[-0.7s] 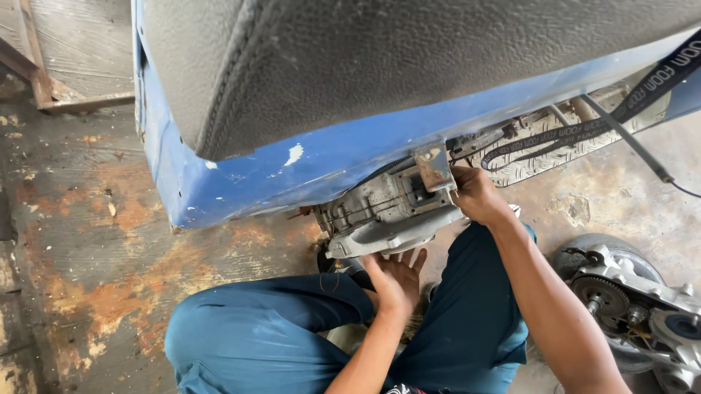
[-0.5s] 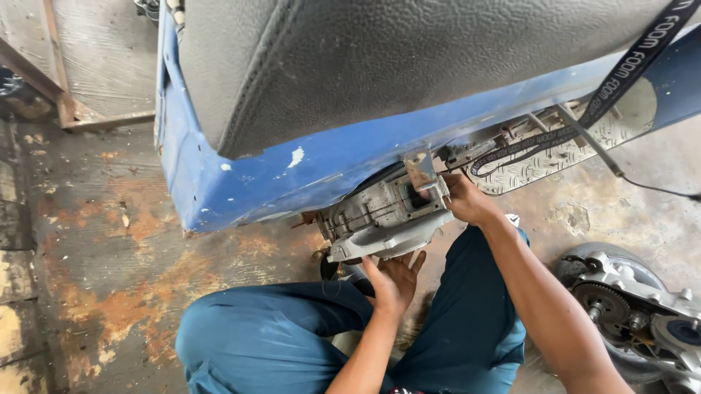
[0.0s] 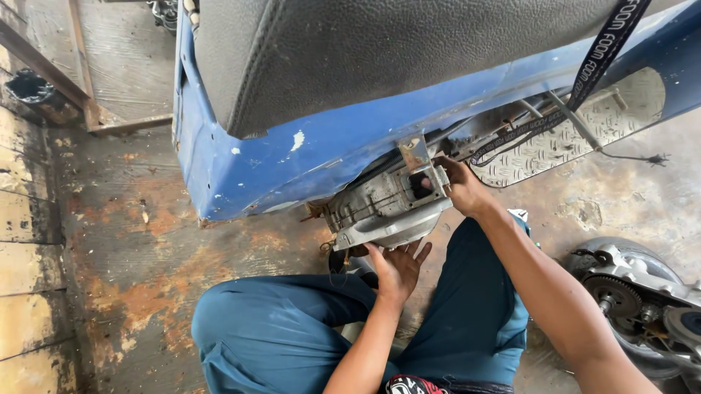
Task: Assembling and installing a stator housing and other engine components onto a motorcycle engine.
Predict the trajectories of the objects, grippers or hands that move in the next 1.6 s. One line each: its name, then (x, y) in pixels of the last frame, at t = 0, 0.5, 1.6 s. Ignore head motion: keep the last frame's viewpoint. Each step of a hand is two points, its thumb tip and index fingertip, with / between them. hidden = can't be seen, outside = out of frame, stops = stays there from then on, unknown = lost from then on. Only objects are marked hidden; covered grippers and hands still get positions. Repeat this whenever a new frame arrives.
left hand: (358, 238)/(392, 225) (355, 235)/(392, 221) (395, 236)/(385, 225)
right hand: (421, 179)/(424, 166) (435, 177)/(431, 154) (436, 180)/(438, 167)

